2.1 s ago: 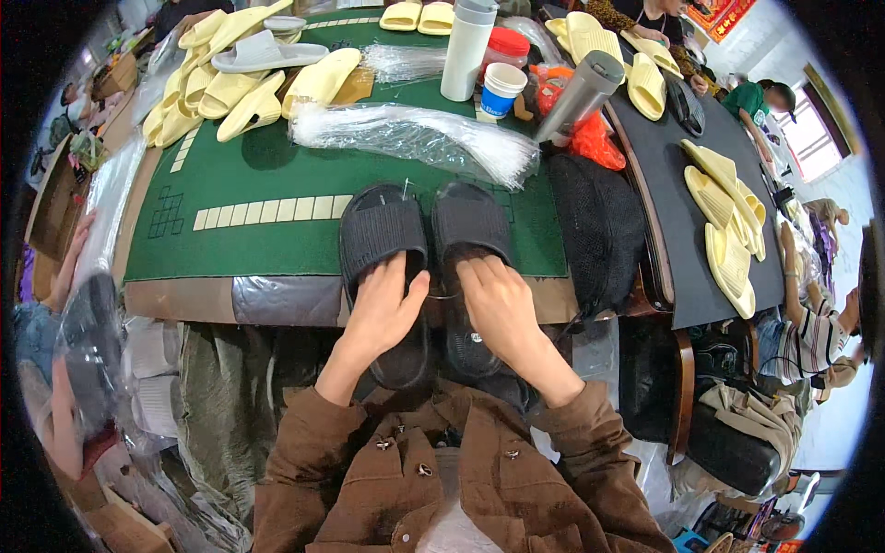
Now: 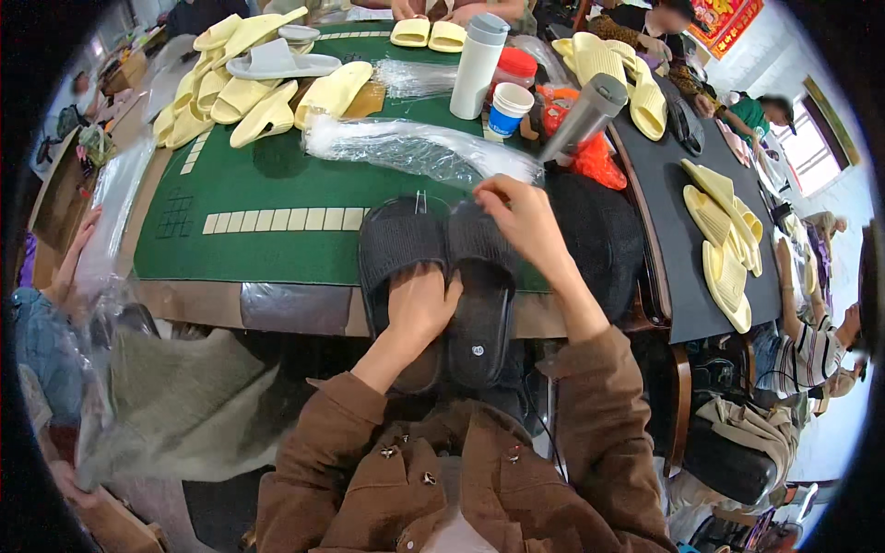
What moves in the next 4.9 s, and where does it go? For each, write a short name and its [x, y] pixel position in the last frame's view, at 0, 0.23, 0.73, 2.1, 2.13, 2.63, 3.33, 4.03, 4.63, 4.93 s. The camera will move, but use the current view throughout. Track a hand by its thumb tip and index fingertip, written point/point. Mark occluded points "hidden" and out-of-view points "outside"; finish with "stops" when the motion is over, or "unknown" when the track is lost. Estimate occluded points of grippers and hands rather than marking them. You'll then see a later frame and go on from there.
thin clear plastic tie: [426, 202] [423, 203] [420, 208] [449, 175] [448, 176] [454, 176] [447, 180] [441, 179] [441, 185] [433, 193]
left hand: [455, 276]/[431, 282] [456, 276]/[432, 279] [457, 278]/[433, 282] [445, 187]/[444, 182] [444, 188]/[444, 182] [449, 197]/[452, 191] [436, 189]/[435, 186] [434, 188]/[433, 187] [429, 188]/[430, 185] [422, 191]/[425, 189]
right hand: [485, 199]/[480, 198] [458, 198]/[468, 199] [419, 199]/[421, 196] [453, 176]/[450, 178] [452, 176]/[449, 179] [455, 169]/[446, 175] [456, 172]/[452, 177] [448, 171]/[439, 179] [466, 159]/[454, 158] [641, 173]/[619, 167]

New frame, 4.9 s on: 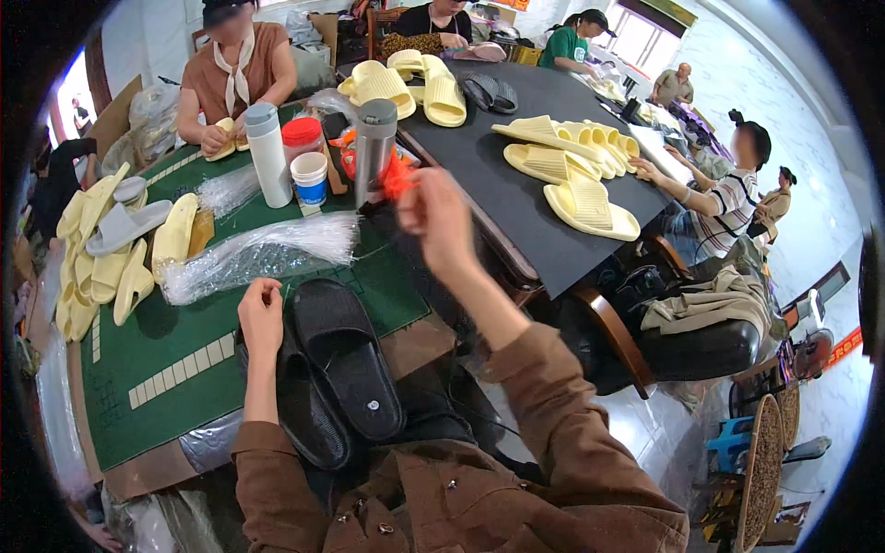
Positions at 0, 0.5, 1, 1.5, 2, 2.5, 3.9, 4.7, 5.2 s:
pair of black slippers: [321, 371] [328, 368] [323, 367] [329, 367] [322, 373] [314, 368] [123, 409] stops
pair of yellow slippers: [573, 191] [573, 192] [546, 189] [544, 191] [532, 214] [531, 215] [332, 336] [321, 353] [324, 355]
left hand: [273, 290]/[274, 286] [281, 286]/[282, 283] [277, 290]/[277, 287] [285, 287]/[286, 286] [267, 274]/[267, 268] [360, 392]/[337, 358] [229, 394]/[220, 372] [335, 321]/[311, 286] [329, 332]/[322, 297]
right hand: [433, 171]/[412, 178] [604, 204]/[612, 206] [561, 187]/[561, 188] [557, 183]/[563, 179] [543, 207]/[554, 203] [544, 206]/[557, 205] [331, 319]/[353, 318] [364, 315]/[345, 292] [517, 18]/outside

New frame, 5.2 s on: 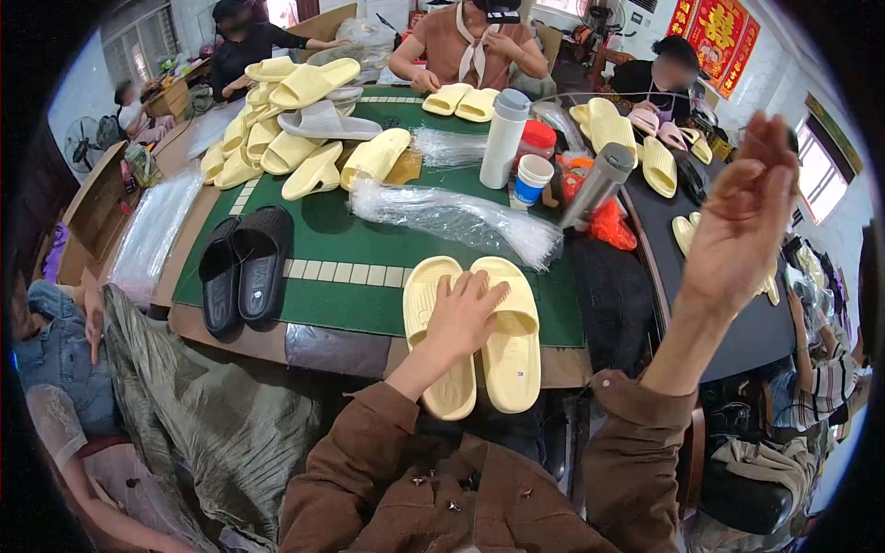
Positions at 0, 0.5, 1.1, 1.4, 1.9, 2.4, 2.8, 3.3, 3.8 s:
thin clear plastic tie: hidden hidden hidden hidden hidden [534, 260] [541, 263] [570, 363] [478, 379]
left hand: [489, 317]/[502, 285] [490, 318]/[498, 284] [488, 283]/[479, 257] [479, 279]/[475, 262] [477, 282]/[477, 274] [476, 279]/[477, 275] [480, 277]/[488, 255] [410, 299]/[430, 296] [464, 381]/[475, 379]
right hand: [773, 170]/[764, 140] [508, 272]/[503, 267] [507, 271]/[501, 266] [507, 267]/[500, 265] [535, 261]/[535, 258] [535, 262]/[538, 261] [534, 268]/[536, 264] [601, 341]/[592, 347] [487, 369]/[481, 367]

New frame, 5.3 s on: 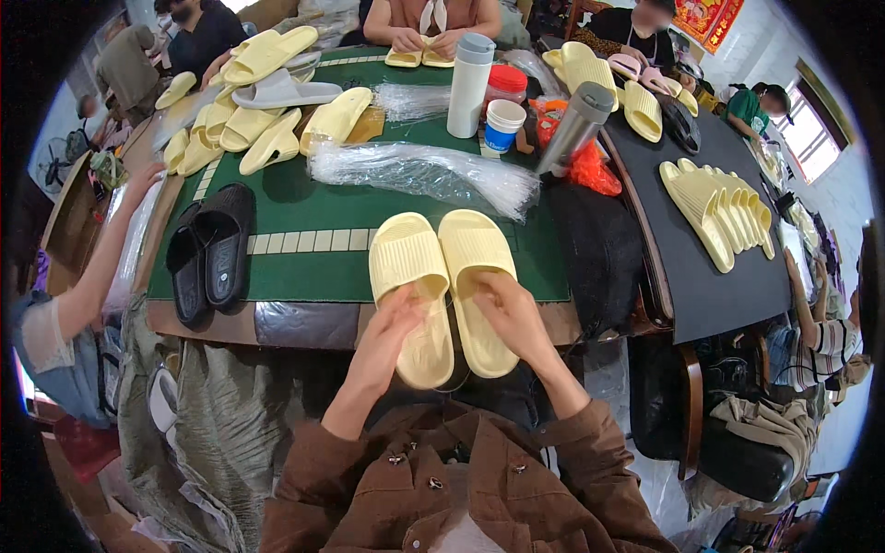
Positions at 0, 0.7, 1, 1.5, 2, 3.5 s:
thin clear plastic tie: [454, 387] [454, 307] [456, 295] [455, 283] [450, 218] [441, 223]
left hand: [416, 314]/[411, 289] [464, 301]/[438, 291] [459, 291]/[441, 283] [462, 284]/[442, 286] [464, 277]/[443, 289] [458, 297]/[434, 280]
right hand: [478, 292]/[477, 275] [460, 277]/[460, 280] [458, 271]/[457, 274] [472, 263]/[475, 269] [452, 216]/[452, 211] [439, 219]/[443, 219]

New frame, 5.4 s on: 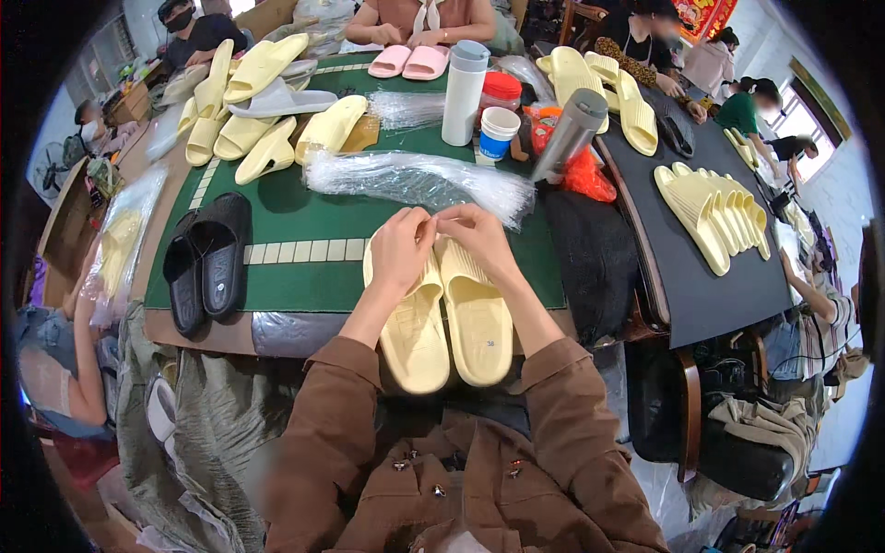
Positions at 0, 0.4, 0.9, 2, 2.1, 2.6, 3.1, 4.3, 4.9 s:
pair of yellow slippers: [694, 217] [694, 217] [694, 217] [694, 217] [694, 217] [694, 217] [699, 214] [674, 239] [661, 238]
left hand: [429, 222]/[425, 223] [427, 222]/[425, 217] [428, 223]/[428, 220] [431, 227]/[432, 220] [431, 228]/[432, 222] [418, 227]/[420, 223] stops
right hand: [441, 227]/[438, 220] [442, 225]/[440, 220] [440, 226]/[440, 222] [441, 224]/[445, 217] [442, 223]/[445, 216] [585, 182]/[580, 183] [699, 219]/[705, 218] [700, 255]/[700, 249] [686, 234]/[686, 229]

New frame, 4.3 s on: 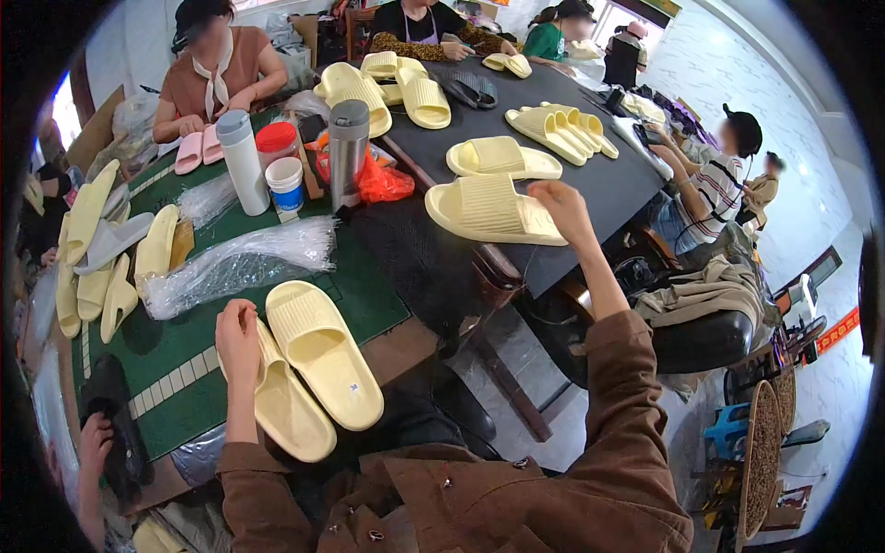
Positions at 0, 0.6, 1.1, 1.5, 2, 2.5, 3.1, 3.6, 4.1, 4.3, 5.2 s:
pair of yellow slippers: [300, 366] [300, 368] [302, 364] [294, 361] [228, 390] [108, 440] stops
pair of yellow slippers: [498, 194] [489, 198] [489, 202] [485, 234] [396, 303] [330, 335] [271, 360] stops
left hand: [250, 311]/[250, 308] [250, 311]/[251, 309] [272, 355]/[266, 334] [330, 397]/[309, 365] [261, 411]/[234, 394] [118, 448]/[107, 442] [250, 375]/[234, 344] [272, 365]/[251, 324] [373, 394]/[376, 363] [354, 381]/[376, 367] [355, 377]/[367, 372]
right hand: [533, 193]/[533, 188] [513, 181]/[513, 175] [514, 189]/[509, 184] [494, 216]/[505, 210] [408, 292]/[405, 274] [323, 328]/[345, 318] [314, 352]/[294, 335] [420, 264]/[406, 259] [369, 310]/[355, 315] [378, 310]/[367, 316] [369, 341]/[351, 317]

